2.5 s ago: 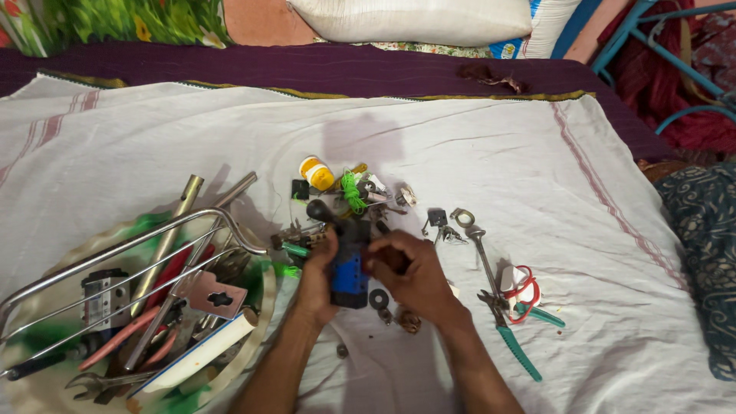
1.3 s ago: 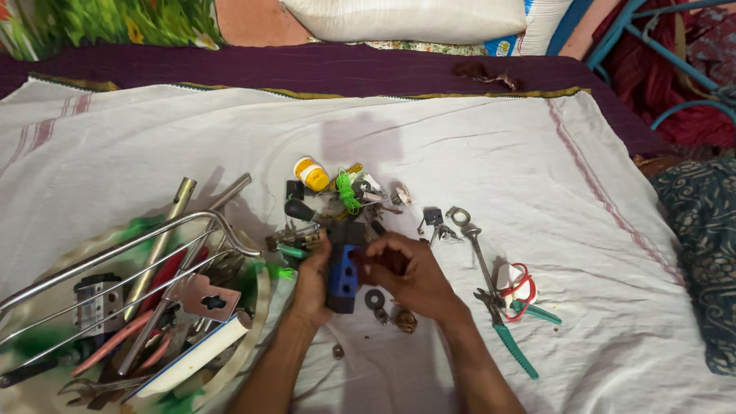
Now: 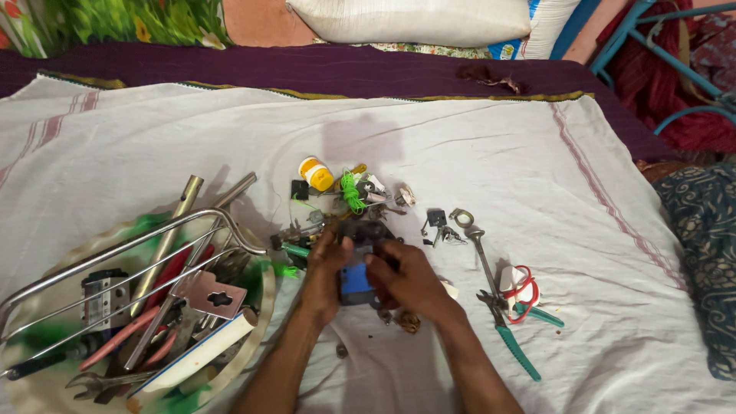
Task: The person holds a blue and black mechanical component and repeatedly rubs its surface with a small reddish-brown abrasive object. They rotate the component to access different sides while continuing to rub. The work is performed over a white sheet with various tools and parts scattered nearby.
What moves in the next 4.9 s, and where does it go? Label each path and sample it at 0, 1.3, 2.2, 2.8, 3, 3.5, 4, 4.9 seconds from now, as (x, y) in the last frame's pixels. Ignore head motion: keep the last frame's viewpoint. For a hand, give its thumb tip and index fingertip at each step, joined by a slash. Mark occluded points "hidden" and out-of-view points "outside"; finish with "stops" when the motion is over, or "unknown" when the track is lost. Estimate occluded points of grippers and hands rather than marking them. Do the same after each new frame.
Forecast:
small reddish-brown abrasive cloth: (385, 274) (374, 251) (388, 242) (385, 243) (377, 255) (386, 240) (391, 250) (389, 247)
left hand: (350, 239)/(353, 214) (336, 230)/(361, 233) (345, 232)/(363, 228) (346, 234)/(363, 234) (345, 237)/(357, 232) (356, 245)/(358, 223) (363, 249)/(356, 220) (378, 258)/(357, 221)
right hand: (368, 260)/(374, 272) (373, 258)/(371, 246) (382, 248)/(388, 232) (382, 241)/(391, 232) (372, 261)/(374, 247) (380, 241)/(386, 224) (382, 246)/(382, 228) (379, 250)/(376, 234)

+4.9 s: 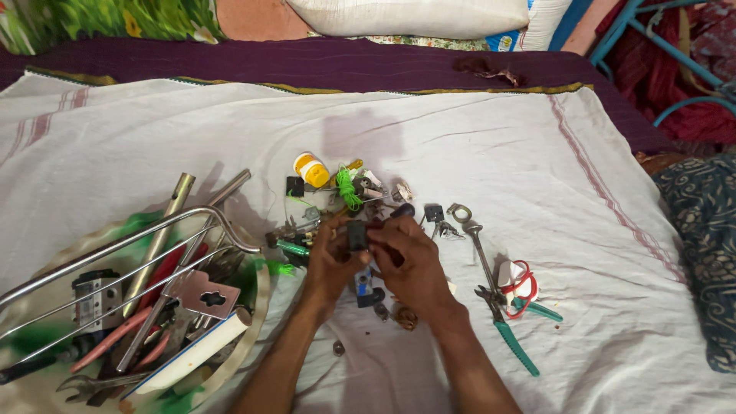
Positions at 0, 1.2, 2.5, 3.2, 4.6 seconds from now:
small reddish-brown abrasive cloth: (383, 244) (414, 227) (433, 225) (382, 248) (378, 244)
left hand: (373, 254)/(352, 217) (367, 252)/(355, 216) (363, 250)/(358, 219) (348, 236)/(362, 223) (341, 232)/(362, 237)
right hand: (373, 247)/(370, 230) (409, 226)/(407, 211) (436, 211)/(426, 209) (386, 241)/(382, 233) (387, 233)/(389, 226)

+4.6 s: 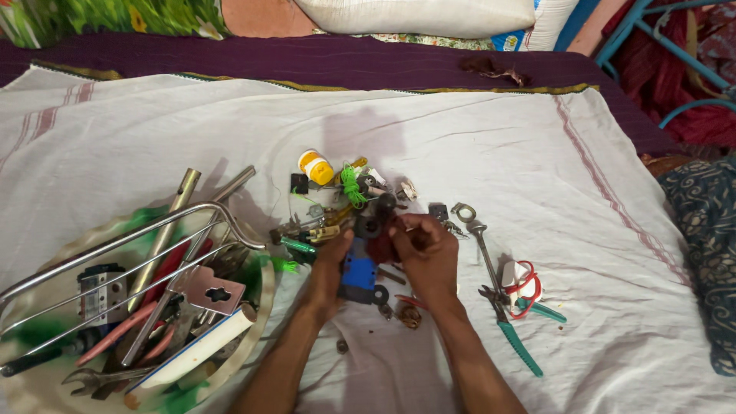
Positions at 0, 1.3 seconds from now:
blue and black lever valve: (361, 262) (367, 277)
small reddish-brown abrasive cloth: (384, 243) (413, 256)
left hand: (348, 230)/(368, 235) (361, 239)/(379, 257)
right hand: (393, 232)/(395, 225) (412, 243)/(395, 236)

